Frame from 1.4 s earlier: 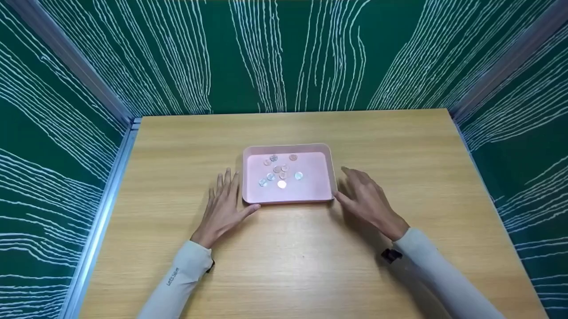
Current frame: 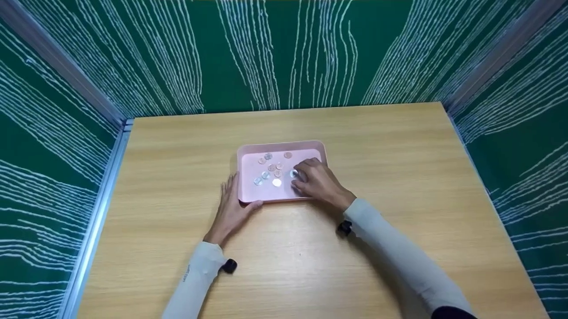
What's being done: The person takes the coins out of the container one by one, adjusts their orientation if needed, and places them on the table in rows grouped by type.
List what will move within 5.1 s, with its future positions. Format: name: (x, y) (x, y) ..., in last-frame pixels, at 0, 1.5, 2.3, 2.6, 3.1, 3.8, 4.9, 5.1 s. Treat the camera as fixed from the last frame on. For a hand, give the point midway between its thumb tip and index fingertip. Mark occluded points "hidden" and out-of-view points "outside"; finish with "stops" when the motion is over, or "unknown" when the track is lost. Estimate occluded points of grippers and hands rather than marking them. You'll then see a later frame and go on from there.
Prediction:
silver coin: (294, 174) (293, 174) (294, 169) (306, 167) (317, 172) (341, 178) (345, 177) (346, 176)
right hand: (305, 174) (304, 173) (307, 169) (319, 167) (329, 170) (354, 177) stops

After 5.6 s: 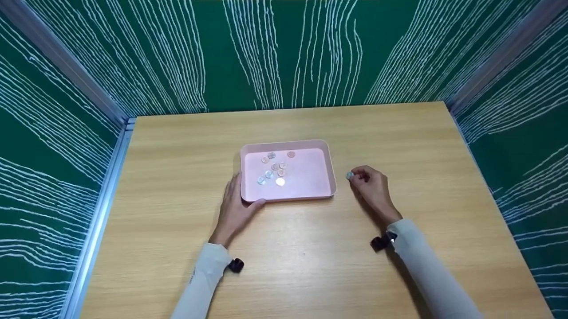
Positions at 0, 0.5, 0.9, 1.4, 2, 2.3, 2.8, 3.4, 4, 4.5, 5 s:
silver coin: (280, 182) (280, 182) (280, 182) (280, 182) (280, 182) (280, 182) (279, 182) (280, 182) (291, 171) (311, 167) (330, 166)
right hand: (362, 173) (354, 166) (338, 164) (320, 165) (298, 176) (292, 180) (290, 180) (291, 181) (299, 176) (323, 165) (343, 165)

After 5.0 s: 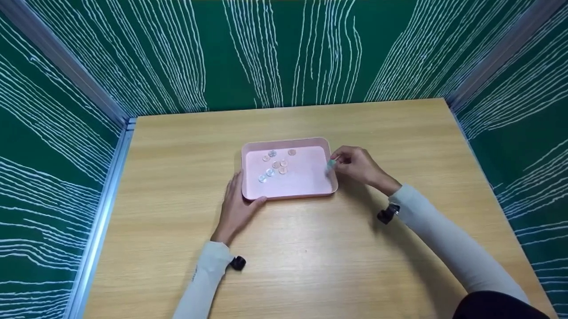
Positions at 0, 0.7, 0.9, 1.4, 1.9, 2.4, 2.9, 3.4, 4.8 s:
silver coin: (331, 163) (359, 168) (360, 170) (359, 171) (359, 171) hidden hidden hidden hidden
right hand: (344, 162) (371, 167) (372, 169) (372, 168) (372, 167) (356, 163) (338, 158) (325, 158) (295, 161)

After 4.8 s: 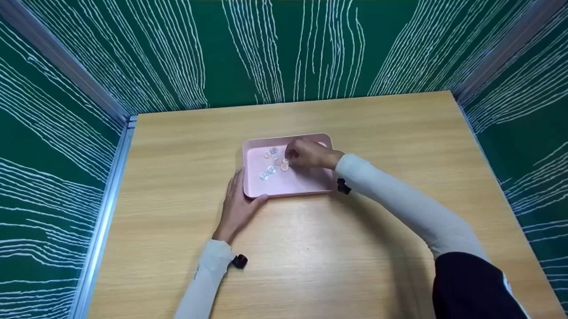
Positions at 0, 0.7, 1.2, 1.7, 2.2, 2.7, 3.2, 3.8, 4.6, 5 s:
copper coin: (286, 161) (284, 159) (286, 160) (288, 155) (302, 154) (316, 153) (334, 161) (349, 176) (355, 178) (354, 178)
right hand: (297, 158) (294, 158) (294, 157) (297, 159) (308, 158) (325, 156) (345, 160) (362, 175) (367, 177) (367, 177)

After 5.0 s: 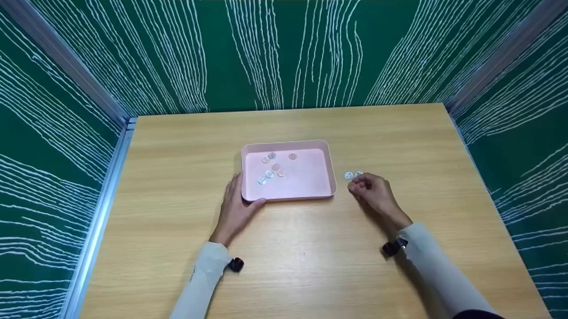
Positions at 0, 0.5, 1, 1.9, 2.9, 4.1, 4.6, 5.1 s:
copper coin: (280, 173) (280, 173) (280, 173) (280, 173) (280, 173) (282, 173) (287, 168) (301, 168)
right hand: (363, 183) (364, 183) (362, 183) (341, 168) (303, 167) (293, 172) (295, 174) (305, 172)

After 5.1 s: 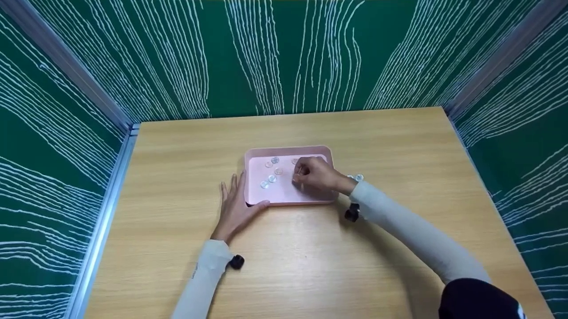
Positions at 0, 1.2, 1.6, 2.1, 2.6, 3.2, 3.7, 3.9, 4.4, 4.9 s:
copper coin: (302, 172) (348, 178) (358, 182) (364, 187) (364, 189) (364, 190) (362, 190) (362, 190) hidden hidden
right hand: (306, 176) (359, 175) (371, 181) (375, 185) (375, 186) (374, 187) (375, 187) (375, 186) (367, 177) (353, 169)

